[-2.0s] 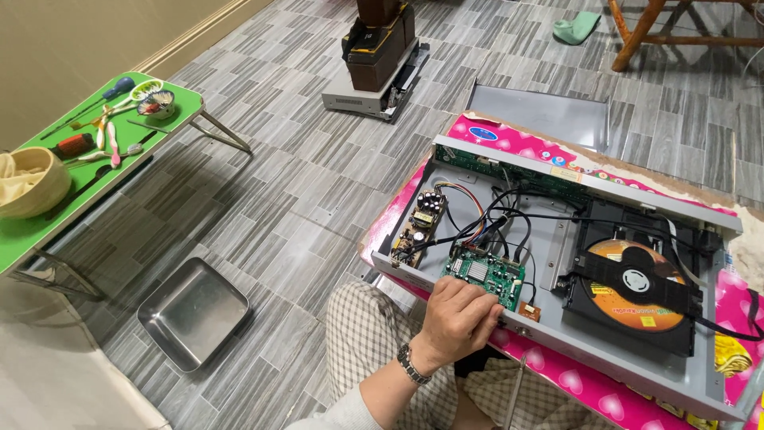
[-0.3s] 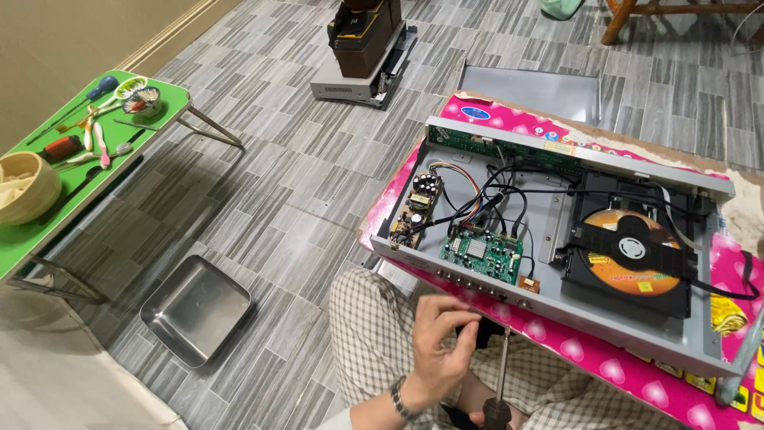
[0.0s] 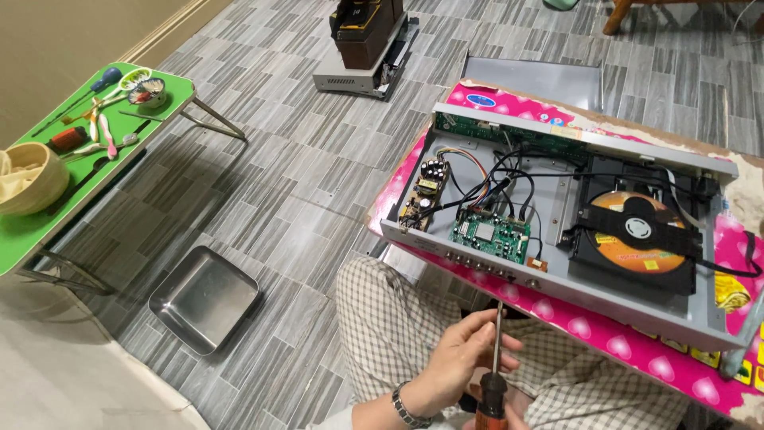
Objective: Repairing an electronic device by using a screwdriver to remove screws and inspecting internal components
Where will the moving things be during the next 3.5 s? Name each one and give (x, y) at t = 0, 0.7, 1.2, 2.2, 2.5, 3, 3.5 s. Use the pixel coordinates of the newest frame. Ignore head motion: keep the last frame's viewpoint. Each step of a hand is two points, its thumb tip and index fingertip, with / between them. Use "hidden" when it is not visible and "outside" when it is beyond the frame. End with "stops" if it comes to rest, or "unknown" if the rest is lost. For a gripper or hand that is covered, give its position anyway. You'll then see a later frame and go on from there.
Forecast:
screwdriver with orange and black handle: (493, 382) (492, 379) (486, 379) (508, 378) (512, 380) (511, 373) (506, 361)
left hand: (489, 325)/(504, 314) (499, 344)/(512, 332) (490, 339)/(505, 333) (519, 334)/(532, 324) (524, 338)/(538, 327) (519, 335)/(531, 323) (517, 399)/(521, 388)

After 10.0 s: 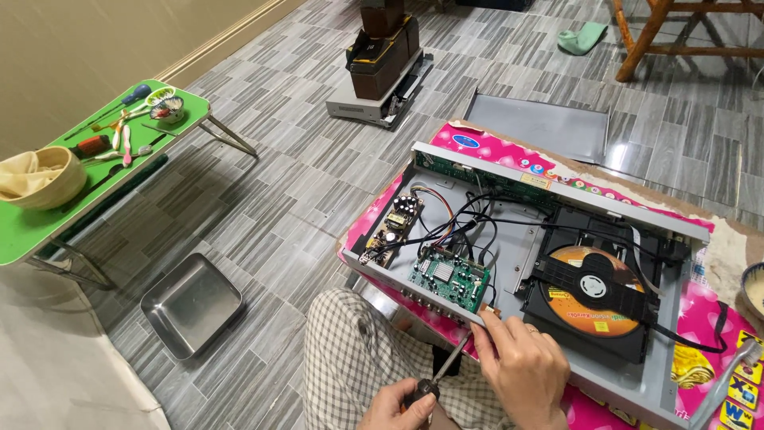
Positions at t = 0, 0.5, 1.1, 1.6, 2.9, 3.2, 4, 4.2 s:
left hand: (429, 399)/(428, 406) (429, 398)/(428, 403) (428, 419)/(414, 404) (427, 405)/(417, 392) (430, 401)/(422, 405) (429, 385)/(437, 415) (441, 400)/(441, 391) (439, 392)/(443, 391)

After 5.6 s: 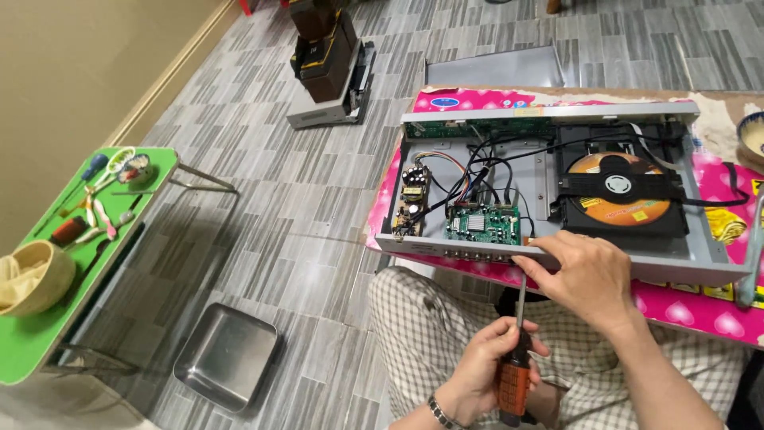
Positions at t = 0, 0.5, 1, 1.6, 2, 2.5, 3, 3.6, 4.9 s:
screwdriver with orange and black handle: (518, 342) (516, 339) (527, 344) (514, 329) (516, 331) (526, 344) (517, 343) (521, 342) (539, 339)
left hand: (515, 326)/(531, 329) (516, 331)/(517, 328) (515, 332)/(528, 324) (519, 338)/(506, 327) (514, 337)/(513, 332) (530, 382)/(543, 385) (509, 371)/(523, 374) (521, 377)/(529, 366) (513, 252)/(507, 254)
right hand: (522, 257)/(537, 248) (522, 254)/(542, 250) (522, 254)/(542, 247) (569, 271)/(570, 251) (534, 320)/(514, 308) (526, 316)/(509, 308) (524, 318)/(502, 308) (527, 367)/(493, 343) (551, 348)/(519, 329)

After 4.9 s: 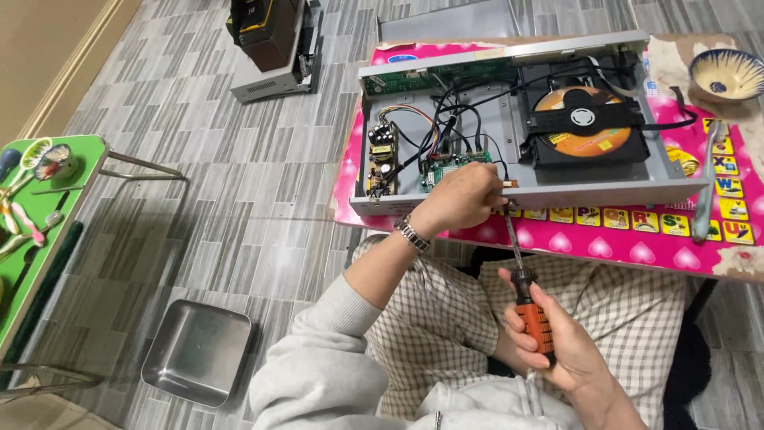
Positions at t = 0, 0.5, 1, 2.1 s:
right hand: (535, 288)/(504, 275) (528, 285)/(500, 280) (539, 305)/(514, 290) (549, 304)/(514, 292)

